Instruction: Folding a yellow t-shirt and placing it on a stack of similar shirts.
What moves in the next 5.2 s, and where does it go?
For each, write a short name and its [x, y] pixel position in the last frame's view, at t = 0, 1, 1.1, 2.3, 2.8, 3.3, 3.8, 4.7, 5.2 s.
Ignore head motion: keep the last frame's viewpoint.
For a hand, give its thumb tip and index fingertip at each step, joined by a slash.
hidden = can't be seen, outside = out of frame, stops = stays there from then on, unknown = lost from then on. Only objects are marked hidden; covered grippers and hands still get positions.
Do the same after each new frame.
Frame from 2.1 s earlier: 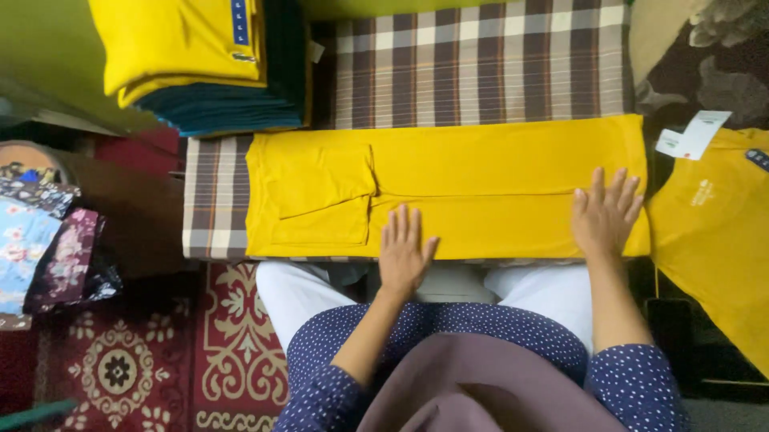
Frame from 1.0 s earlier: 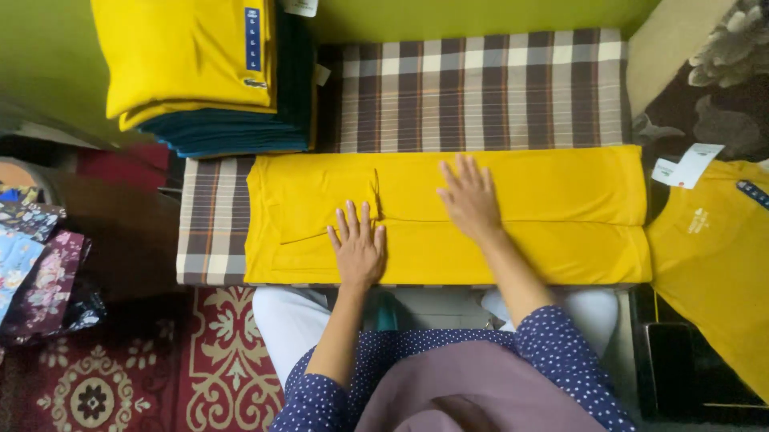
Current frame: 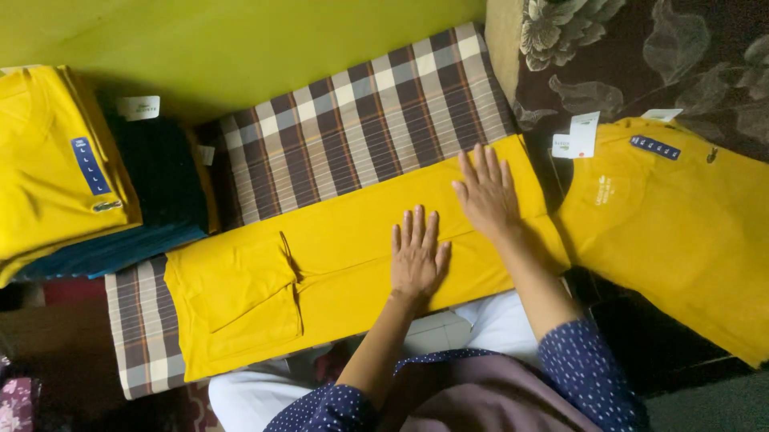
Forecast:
yellow t-shirt: [367, 258] [337, 261] [336, 262] [323, 266] [327, 260] [327, 260] [327, 260] [295, 270] [293, 272]
left hand: [449, 243]/[435, 212] [418, 192]/[442, 189] [416, 191]/[442, 190] [450, 285]/[430, 255] [464, 221]/[455, 196] [435, 181]/[430, 155] [436, 178]/[425, 155] [349, 187]/[377, 181] [335, 202]/[334, 208]
right hand: [455, 183]/[460, 153] [456, 216]/[464, 189] [448, 221]/[453, 192] [453, 214]/[455, 185] [435, 245]/[437, 212] [441, 196]/[444, 168] [431, 239]/[442, 221] [382, 284]/[383, 270] [358, 306]/[353, 301]

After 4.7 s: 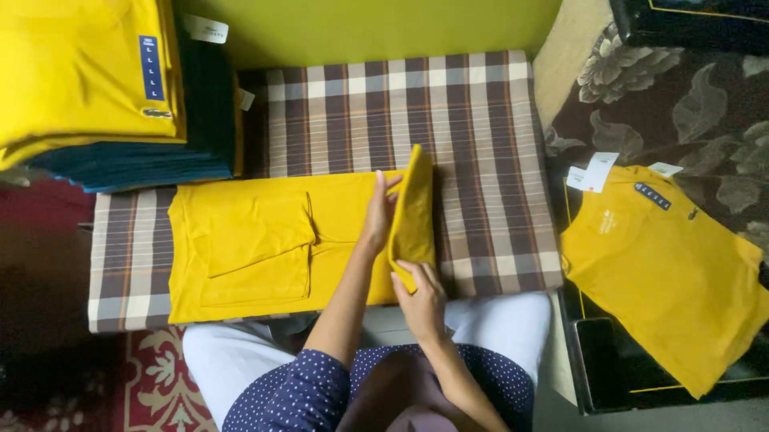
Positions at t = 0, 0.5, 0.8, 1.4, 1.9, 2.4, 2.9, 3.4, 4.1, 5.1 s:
left hand: [378, 175]/[401, 177] [355, 188]/[351, 195] [401, 235]/[398, 206] [393, 207]/[382, 182] [389, 291]/[379, 259] [370, 242]/[357, 219] [367, 230]/[357, 209] [358, 223]/[345, 199] [382, 254]/[366, 228] [387, 292]/[376, 258]
right hand: [389, 274]/[395, 260] [360, 291]/[358, 285] [391, 230]/[392, 206] [394, 205]/[398, 182] [385, 267]/[381, 239] [389, 269]/[380, 241] [375, 225]/[376, 202] [398, 216]/[399, 190] [391, 253]/[390, 226] [383, 250]/[383, 222]

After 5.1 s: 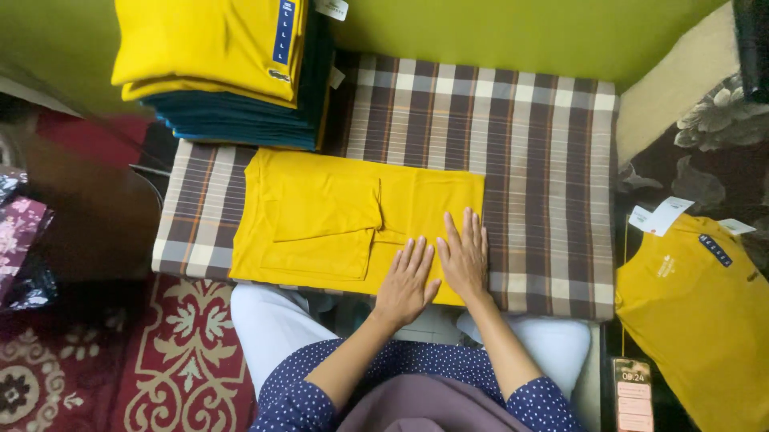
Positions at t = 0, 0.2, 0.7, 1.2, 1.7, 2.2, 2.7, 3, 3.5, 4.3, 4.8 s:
yellow t-shirt: [361, 226] [361, 226] [362, 223] [401, 230] [409, 232] [427, 234] [463, 234] [471, 232] [472, 220] stops
left hand: [441, 282]/[433, 247] [444, 296]/[433, 261] [474, 296]/[475, 272] [523, 307]/[513, 303] [302, 269]/[286, 273] [353, 266]/[346, 260] [503, 298]/[496, 297] [486, 227]/[475, 216] [402, 196]/[389, 192] [463, 202]/[461, 176] [464, 202]/[462, 177]
right hand: [439, 241]/[446, 214] [463, 235]/[480, 213] [468, 187]/[486, 181] [523, 202]/[528, 200] [288, 204]/[318, 180] [342, 196]/[347, 174] [471, 206]/[482, 194] [524, 213]/[539, 202] [532, 225]/[542, 203] [466, 203]/[478, 181] [483, 249]/[504, 228]

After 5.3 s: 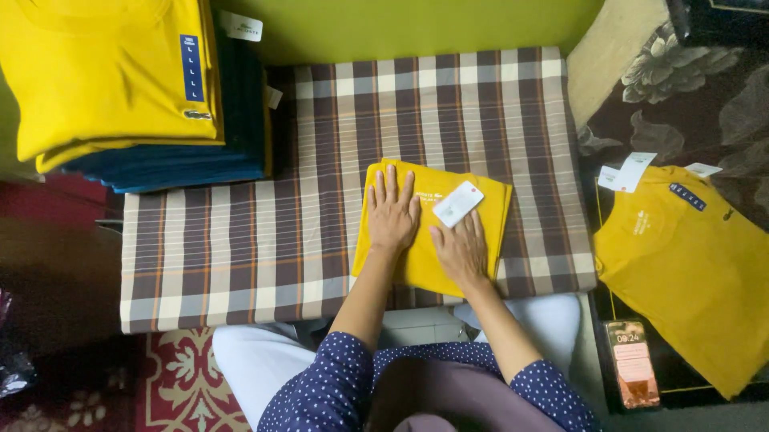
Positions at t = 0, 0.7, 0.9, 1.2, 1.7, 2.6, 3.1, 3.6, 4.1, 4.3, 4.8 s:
left hand: [418, 198]/[412, 173] [407, 191]/[395, 167] [425, 202]/[415, 177] [385, 212]/[362, 192] [388, 230]/[367, 209] [408, 204]/[408, 179] [406, 202]/[406, 177] [406, 193]/[402, 168] [425, 201]/[394, 175] [421, 186]/[396, 162] [394, 201]/[378, 178]
right hand: [425, 228]/[438, 213] [428, 216]/[430, 193] [428, 216]/[429, 192] [428, 215]/[429, 191] [429, 215]/[431, 190] [410, 206]/[408, 182] [451, 232]/[469, 206] [447, 217]/[463, 191] stops

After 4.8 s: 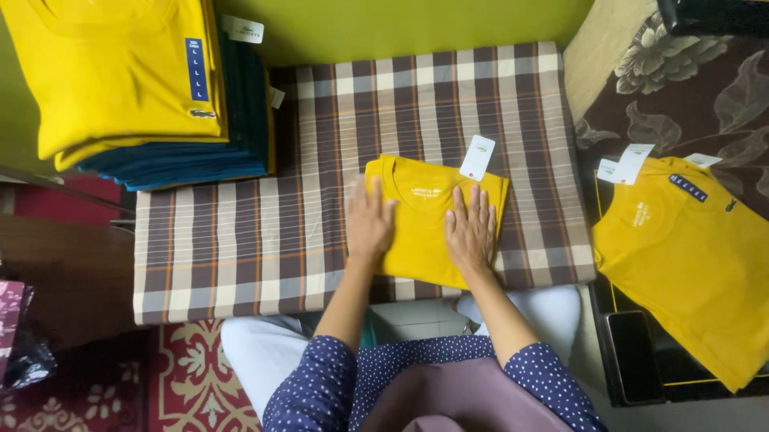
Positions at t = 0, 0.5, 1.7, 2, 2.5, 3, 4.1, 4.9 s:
yellow t-shirt: [433, 221] [433, 221] [433, 221] [433, 221] [433, 221] [433, 221] [430, 226] [422, 232]
left hand: [394, 200]/[378, 178] [367, 225]/[357, 220] [411, 203]/[409, 178] [411, 202]/[409, 177] [413, 201]/[404, 173] [421, 197]/[405, 171] [375, 269]/[360, 275] [354, 268]/[351, 268]
right hand: [450, 212]/[457, 188] [447, 212]/[455, 188] [427, 213]/[433, 185] [455, 228]/[472, 203] [458, 210]/[472, 186] [451, 203]/[465, 179] [359, 210]/[360, 180] [358, 232]/[350, 210]

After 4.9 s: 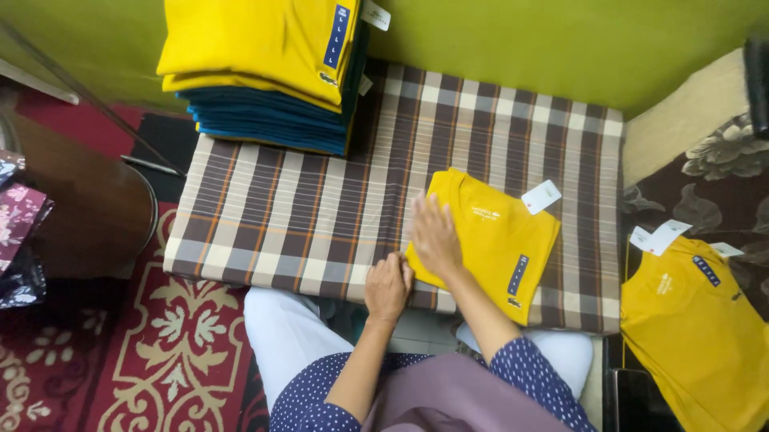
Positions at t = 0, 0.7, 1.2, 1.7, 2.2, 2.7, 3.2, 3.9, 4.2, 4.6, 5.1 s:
left hand: [404, 261]/[401, 261] [406, 259]/[405, 252] [405, 258]/[405, 253] [405, 258]/[406, 252] stops
right hand: [412, 227]/[411, 204] [469, 221]/[483, 193] [489, 243]/[510, 221] [508, 244]/[531, 227] [428, 236]/[431, 207] [418, 197]/[427, 169] [415, 273]/[414, 241] [476, 255]/[490, 227] [512, 228]/[531, 210] [517, 215]/[533, 208] [425, 220]/[432, 191]

